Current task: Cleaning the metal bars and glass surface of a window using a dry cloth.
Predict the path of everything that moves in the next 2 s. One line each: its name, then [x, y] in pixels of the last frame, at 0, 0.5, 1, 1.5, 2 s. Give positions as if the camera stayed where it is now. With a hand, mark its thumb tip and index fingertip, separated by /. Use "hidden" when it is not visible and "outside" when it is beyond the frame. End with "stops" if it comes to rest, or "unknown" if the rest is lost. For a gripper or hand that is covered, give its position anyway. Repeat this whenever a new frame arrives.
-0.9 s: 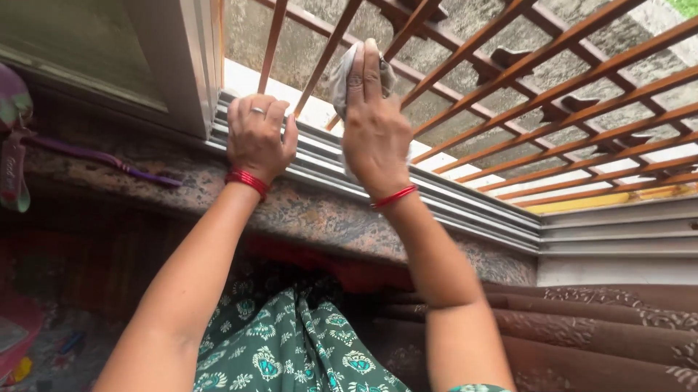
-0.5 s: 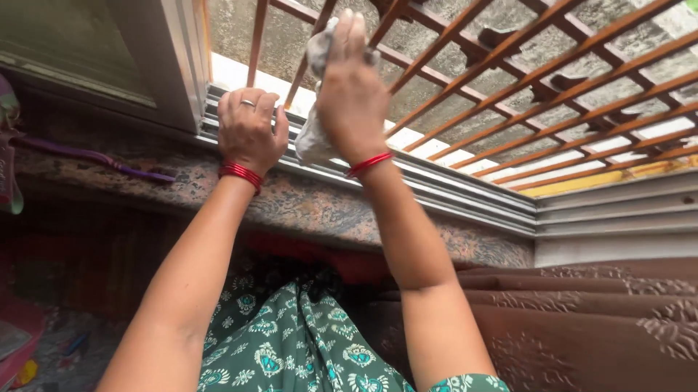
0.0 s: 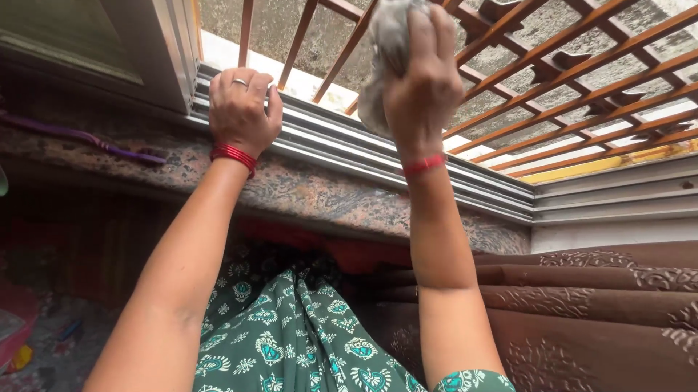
grey-white cleaning cloth: [386, 57] [366, 78] [377, 97] [415, 90] [406, 103]
left hand: [274, 87]/[270, 81] [274, 89]/[271, 86] [277, 93]/[273, 89] [270, 93]/[269, 92] [266, 101]/[267, 99]
right hand: [386, 45]/[412, 16] [369, 56]/[396, 30] [371, 94]/[389, 54] [417, 89]/[440, 54] [408, 101]/[438, 70]

